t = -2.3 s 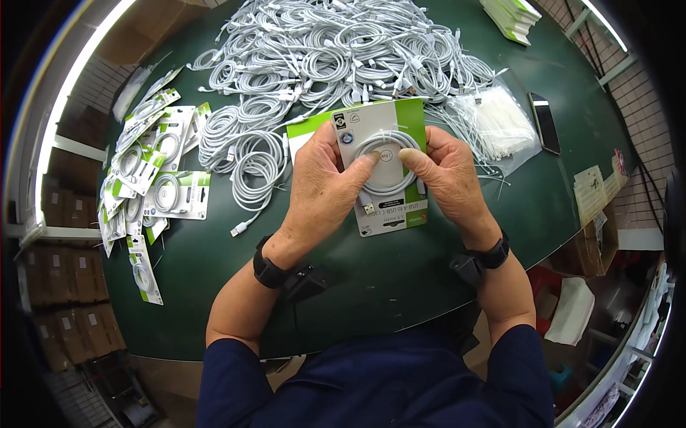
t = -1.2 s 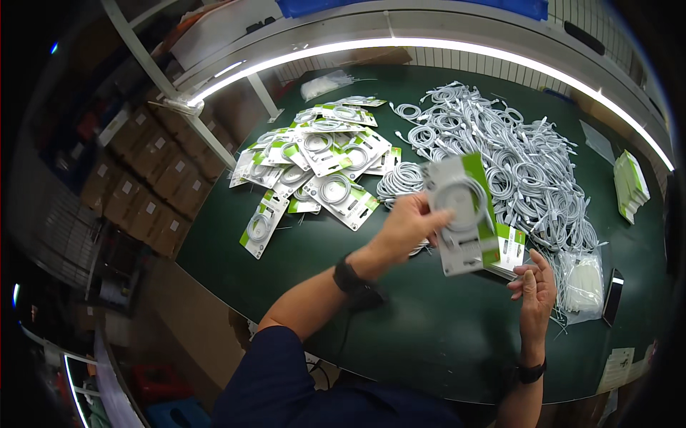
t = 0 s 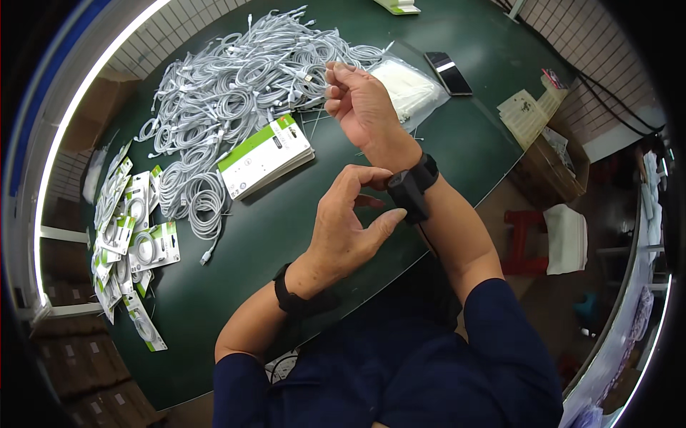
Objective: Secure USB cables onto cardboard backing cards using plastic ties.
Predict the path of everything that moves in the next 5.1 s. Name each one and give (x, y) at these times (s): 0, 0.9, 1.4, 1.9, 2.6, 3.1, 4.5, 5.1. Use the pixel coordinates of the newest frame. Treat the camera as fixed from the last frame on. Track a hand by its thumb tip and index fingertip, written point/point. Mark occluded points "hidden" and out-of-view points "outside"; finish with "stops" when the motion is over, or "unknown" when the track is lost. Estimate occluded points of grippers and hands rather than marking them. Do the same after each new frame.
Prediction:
coiled white USB cable: (206, 205) (206, 205) (206, 205) (206, 205) (206, 205) (206, 205) (203, 196) (232, 137)
left hand: (396, 211)/(387, 171) (384, 202)/(382, 183) (384, 229)/(388, 214) (353, 157)/(354, 143) (226, 92)/(218, 84) (242, 112)/(238, 106) (216, 221)/(202, 205) (229, 149)/(229, 137)
right hand: (335, 66)/(326, 67) (284, 87)/(282, 87) (433, 94)/(431, 82) (471, 66)/(465, 62) (267, 256)/(264, 232) (269, 265)/(263, 245) (296, 132)/(294, 131) (261, 198)/(254, 214)

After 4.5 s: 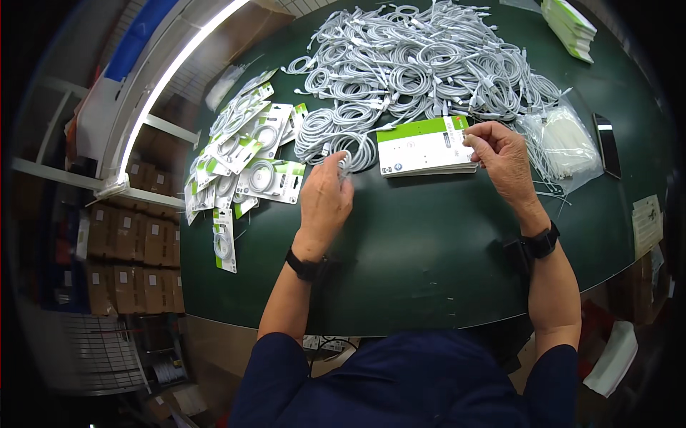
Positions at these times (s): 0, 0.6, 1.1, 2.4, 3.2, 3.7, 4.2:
coiled white USB cable: (352, 153) (416, 115) (441, 147) (421, 195) (424, 194) (426, 194) (429, 204)
left hand: (352, 181)/(344, 160) (406, 125)/(407, 112) (406, 130)/(432, 131) (411, 161)/(431, 169) (427, 194)/(431, 179) (430, 190)/(437, 167) (434, 197)/(443, 189)
right hand: (469, 137)/(466, 134) (420, 189)/(400, 196) (466, 139)/(448, 150) (442, 194)/(439, 213) (441, 195)/(448, 210) (441, 186)/(446, 203) (440, 205)/(449, 217)

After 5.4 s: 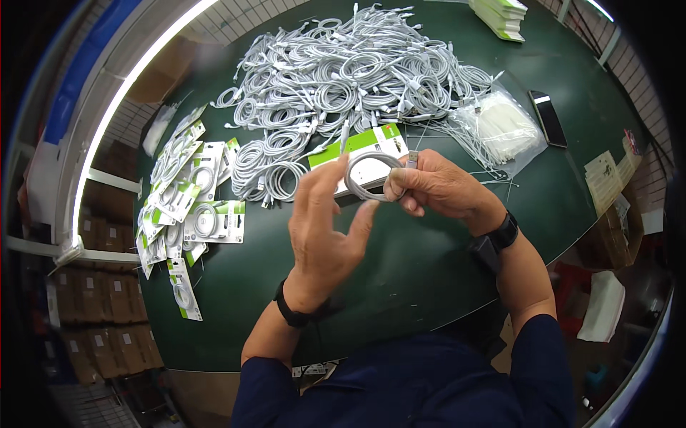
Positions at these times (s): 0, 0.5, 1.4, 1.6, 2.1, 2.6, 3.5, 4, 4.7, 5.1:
coiled white USB cable: (373, 177) (370, 162) (372, 171) (373, 172) (373, 173) (379, 177) (380, 174) (389, 162) (401, 136) (425, 118)
left hand: (374, 203)/(339, 148) (398, 199)/(397, 154) (387, 193)/(382, 166) (389, 200)/(384, 171) (389, 198)/(385, 174) (393, 199)/(396, 183) (373, 200)/(383, 187) (369, 190)/(374, 165) (353, 193)/(350, 137) (338, 163)/(345, 146)
right hand: (389, 174)/(392, 197) (394, 157)/(383, 145) (395, 182)/(383, 148) (397, 177)/(387, 152) (399, 175)/(388, 157) (391, 207)/(378, 182) (394, 200)/(392, 183) (402, 185)/(399, 175) (412, 158)/(411, 147) (436, 143)/(436, 130)

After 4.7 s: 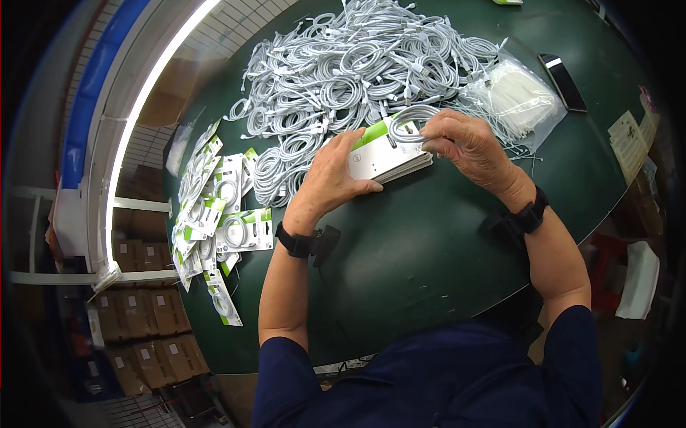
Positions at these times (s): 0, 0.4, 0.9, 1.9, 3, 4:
coiled white USB cable: (414, 124) (433, 102) (389, 172) (389, 189) (392, 177) (393, 183)
green-white backing card: (384, 150) (365, 151) (392, 196) (387, 216) (380, 187) (384, 193)
left hand: (376, 187)/(365, 131) (355, 160)/(359, 143) (392, 211)/(394, 200) (386, 227)/(403, 216) (396, 186)/(401, 179) (384, 182)/(387, 175)
right hand: (429, 145)/(425, 134) (449, 126)/(446, 113) (409, 186)/(398, 180) (411, 212)/(399, 206) (414, 203)/(403, 191) (409, 206)/(401, 190)

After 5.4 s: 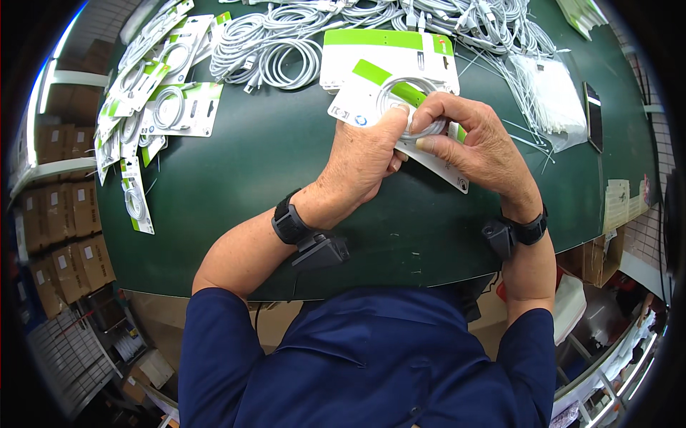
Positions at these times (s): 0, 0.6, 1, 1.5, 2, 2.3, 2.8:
coiled white USB cable: (412, 107) (387, 89) (367, 77) (376, 85) (381, 90) (382, 95) (460, 220)
green-white backing card: (401, 120) (385, 92) (373, 80) (384, 90) (388, 94) (385, 94) (430, 202)
white plastic zip tie: hidden hidden hidden hidden (493, 80) (513, 65) (494, 88)
left hand: (405, 105)/(407, 100) (381, 92)/(379, 77) (359, 79)/(351, 63) (370, 83)/(357, 64) (375, 89)/(363, 70) (371, 97)/(360, 75) (408, 198)/(435, 172)
right hand: (425, 146)/(419, 130) (427, 133)/(430, 114) (512, 103)/(516, 102) (502, 92)/(508, 96) (502, 89)/(503, 85) (517, 69)/(519, 66) (500, 69)/(491, 60)

